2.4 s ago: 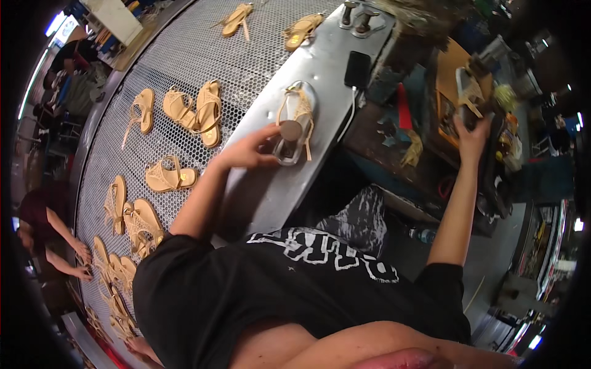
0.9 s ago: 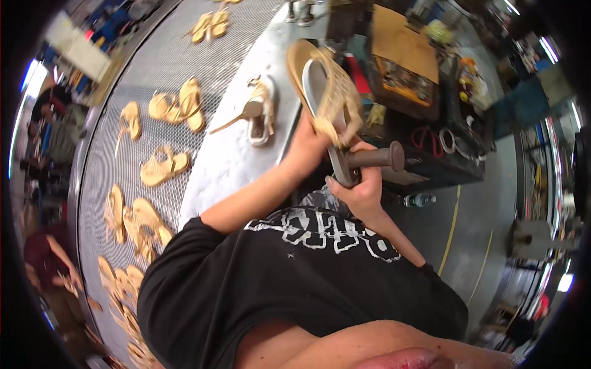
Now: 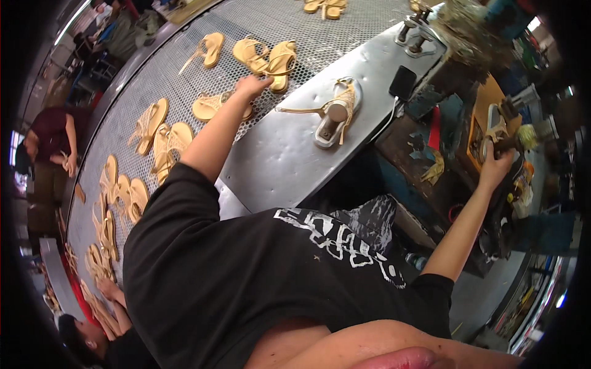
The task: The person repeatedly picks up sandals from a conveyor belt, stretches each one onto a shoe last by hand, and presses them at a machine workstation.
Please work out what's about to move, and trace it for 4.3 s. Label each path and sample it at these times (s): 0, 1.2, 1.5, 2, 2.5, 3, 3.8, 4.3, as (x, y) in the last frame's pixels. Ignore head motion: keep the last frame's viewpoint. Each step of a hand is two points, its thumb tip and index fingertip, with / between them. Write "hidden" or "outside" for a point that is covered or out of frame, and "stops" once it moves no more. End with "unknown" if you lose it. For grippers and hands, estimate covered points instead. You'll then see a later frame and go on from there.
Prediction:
grey metal shoe last with brown peg: (495, 132) (357, 176) (405, 180) (438, 186) (443, 186) (457, 188) (489, 135) (493, 132)
tan woven sandal: (495, 129) (328, 23) stops
tan woven sandal: (280, 66) (334, 62) (413, 144) (441, 160) (445, 159) (454, 176) (492, 132) (496, 130)
tan woven sandal: (251, 55) (251, 55) (251, 55) (251, 55) (251, 55) (251, 55) (251, 55) (287, 29)
left hand: (274, 80)/(254, 89) (347, 86)/(350, 74) (407, 195)/(416, 166) (426, 193)/(438, 179) (429, 191)/(439, 176) (429, 204)/(442, 192) (320, 85)/(338, 72) (292, 35)/(292, 31)
right hand: (489, 140)/(502, 140) (355, 228)/(378, 211) (379, 225)/(412, 213) (409, 222)/(444, 214) (417, 217)/(449, 209) (428, 217)/(461, 208) (473, 150)/(491, 147) (483, 147)/(498, 145)

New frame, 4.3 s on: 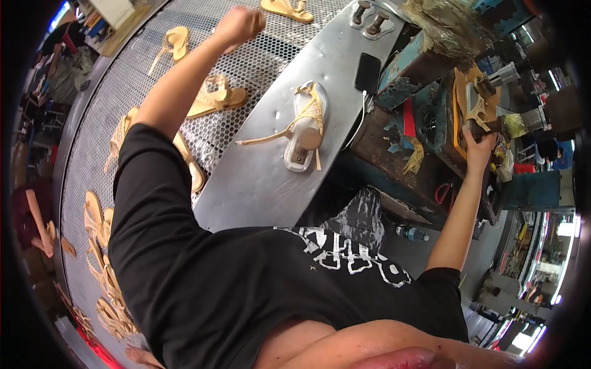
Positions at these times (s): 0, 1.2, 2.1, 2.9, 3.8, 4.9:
grey metal shoe last with brown peg: (477, 111) (426, 189) (481, 117) (394, 183) (467, 120) (468, 128)
grey metal shoe last with brown peg: (306, 127) (306, 127) (306, 127) (306, 127) (306, 127) (291, 146)
tan sandal with loose strap: (309, 115) (309, 115) (309, 115) (309, 115) (309, 115) (293, 128)
tan woven sandal: (479, 107) (263, 2) stops
tan woven sandal: (248, 22) (426, 176) (486, 117) (395, 120) hidden hidden
tan woven sandal: (215, 98) (215, 98) (204, 83) (350, 179) (473, 120) (471, 121)
left hand: (255, 29)/(253, 23) (409, 225)/(416, 197) (243, 90)/(251, 77) (358, 161)/(374, 146) (360, 231)/(381, 216) (181, 63)/(183, 59)
right hand: (467, 126)/(482, 122) (390, 230)/(421, 205) (472, 127)/(486, 122) (383, 215)/(414, 192) (450, 135)/(469, 129) (275, 184)/(301, 146)

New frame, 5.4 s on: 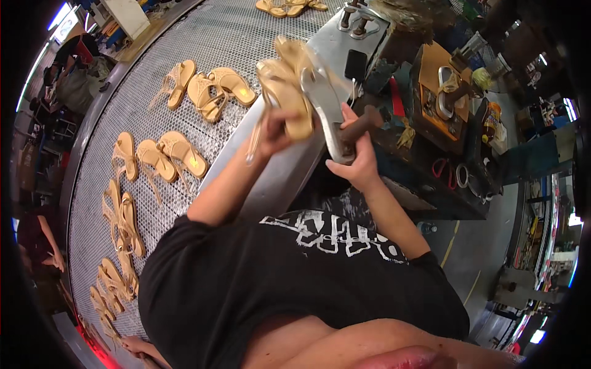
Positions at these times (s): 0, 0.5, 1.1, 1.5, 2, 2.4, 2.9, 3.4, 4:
grey metal shoe last with brown peg: (447, 93) (447, 93) (447, 93) (450, 99) (408, 98) (305, 117) stops
grey metal shoe last with brown peg: (329, 111) (402, 165) (441, 167) (470, 178) (455, 119) (459, 88) (460, 92) (372, 116) (426, 135)
tan sandal with loose strap: (300, 63) (278, 19) stops
tan woven sandal: (450, 89) (450, 89) (450, 89) (452, 96) (414, 99) (311, 111) stops
tan sandal with loose strap: (284, 97) (359, 89) (437, 141) (476, 175) (460, 117) (460, 85) (459, 88) (374, 98) (324, 2)
tan sandal with loose strap: (232, 85) (232, 85) (232, 85) (232, 85) (232, 85) (232, 85) (266, 22) (321, 122) (463, 140)
left hand: (295, 113)/(308, 101) (367, 111)/(365, 103) (413, 166)/(412, 150) (435, 144)/(440, 122) (391, 134)/(403, 101) (287, 145)/(292, 118) (263, 40)/(266, 35) (340, 153)/(358, 145) (391, 180)/(398, 149)
right hand: (331, 161)/(345, 127) (377, 208)/(396, 180) (401, 207)/(427, 186) (429, 203)/(460, 190) (437, 135)/(460, 123) (451, 99)/(464, 95) (452, 100)/(469, 98) (364, 149)/(389, 130) (400, 163)/(428, 156)

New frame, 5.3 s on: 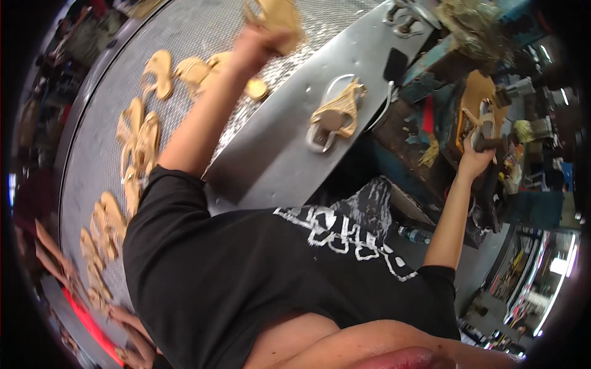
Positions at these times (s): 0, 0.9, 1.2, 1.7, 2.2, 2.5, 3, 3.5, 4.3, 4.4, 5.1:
grey metal shoe last with brown peg: (483, 125) (459, 164) (483, 120) (491, 117) (469, 129) (371, 134) (446, 163) (486, 116) (476, 126) (446, 140) (456, 164)
tan sandal with loose strap: (275, 20) (471, 164) (488, 122) (493, 115) (474, 123) (331, 12) outside stops
tan sandal with loose strap: (242, 78) (242, 78) (242, 78) (271, 27) (279, 93) (288, 61) (449, 154) (489, 114) (477, 122) (446, 129) outside
tan sandal with loose strap: (195, 73) (195, 73) (195, 73) (195, 73) (195, 73) (195, 73) (195, 73) (195, 73) (242, 53) (303, 137) (475, 179)
left hand: (286, 31)/(293, 33) (419, 200)/(432, 172) (338, 76)/(351, 54) (274, 36)/(277, 29) (313, 131)/(324, 119) (309, 84)/(326, 78) (411, 209)/(424, 171) (268, 70)/(285, 42) (287, 123)/(278, 76) (325, 173)/(331, 142) (422, 207)/(435, 174)
right hand: (468, 134)/(486, 134) (445, 189)/(464, 175) (467, 129)/(487, 131) (481, 128)/(495, 128) (456, 141)/(476, 137) (366, 192)/(389, 156) (421, 200)/(456, 189) (473, 123)/(492, 120) (457, 139)/(475, 135) (423, 161)/(449, 148) (425, 204)/(461, 195)

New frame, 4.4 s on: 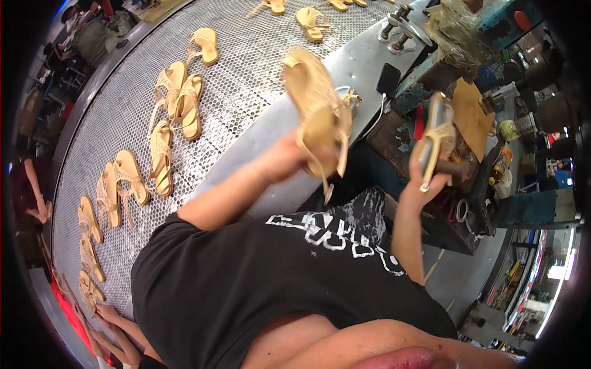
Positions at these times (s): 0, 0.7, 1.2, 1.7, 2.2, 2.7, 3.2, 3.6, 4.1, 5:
grey metal shoe last with brown peg: (434, 138) (445, 155) (480, 127) (482, 128) (416, 134) (386, 147) (434, 170) (441, 171) (457, 164) (473, 132)
tan sandal with loose strap: (436, 134) outside stops
tan sandal with loose strap: (314, 106) (441, 149) (482, 124) (483, 124) (416, 121) (249, 4) stops
tan sandal with loose strap: (204, 46) (204, 46) (204, 46) (230, 24) (324, 126) (412, 127) (458, 154) (457, 158) (467, 163) (474, 126)
tan woven sandal: (311, 24) (311, 24) (311, 24) (311, 24) (311, 24) (311, 24) (311, 24) (311, 24) (311, 24) (331, 17)
left hand: (328, 150)/(333, 129) (413, 194)/(425, 165) (289, 65)/(304, 47) (253, 30)/(252, 28) (327, 171)/(339, 149) (398, 160)/(398, 124) (439, 142)/(449, 161) (437, 172)/(441, 171) (434, 195)/(438, 175) (324, 30)/(322, 25)
right hand: (414, 157)/(437, 146) (416, 191)/(449, 183) (466, 140)/(483, 139) (473, 144)/(486, 143) (394, 161)/(420, 147) (370, 196)/(395, 177) (413, 204)/(441, 191) (419, 204)/(444, 193) (440, 183)/(463, 178) (401, 176)/(415, 166)

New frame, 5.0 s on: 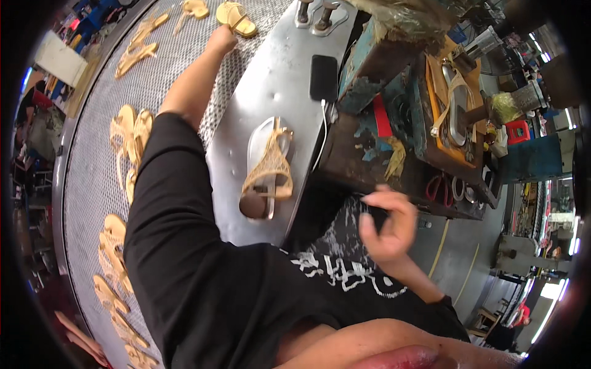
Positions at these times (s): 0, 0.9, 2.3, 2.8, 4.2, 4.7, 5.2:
grey metal shoe last with brown peg: (266, 168) (284, 178) (445, 118) (458, 85) (371, 235) (417, 227) (444, 113)
grey metal shoe last with brown peg: (456, 104) (456, 104) (367, 165) (259, 191) stops
tan woven sandal: (271, 164) (281, 175) (209, 8) stops
tan sandal with loose strap: (455, 97) (455, 97) (376, 160) (255, 180) stops
tan woven sandal: (236, 19) (210, 245) (455, 120) (462, 84) (176, 54) stops
tan woven sandal: (142, 134) (142, 134) (142, 134) (142, 134) (343, 148) (408, 160) (448, 107)
left hand: (234, 38)/(231, 33) (231, 256)/(237, 228) (344, 204)/(353, 169) (166, 142)/(186, 116) (375, 224)/(371, 198) (408, 228)/(418, 193) (347, 256)/(366, 236)
right hand: (366, 215)/(382, 202) (286, 208)/(301, 176) (430, 138)/(456, 124) (446, 106)/(461, 99) (359, 267)/(383, 256) (389, 260)/(424, 235) (429, 133)/(452, 119)

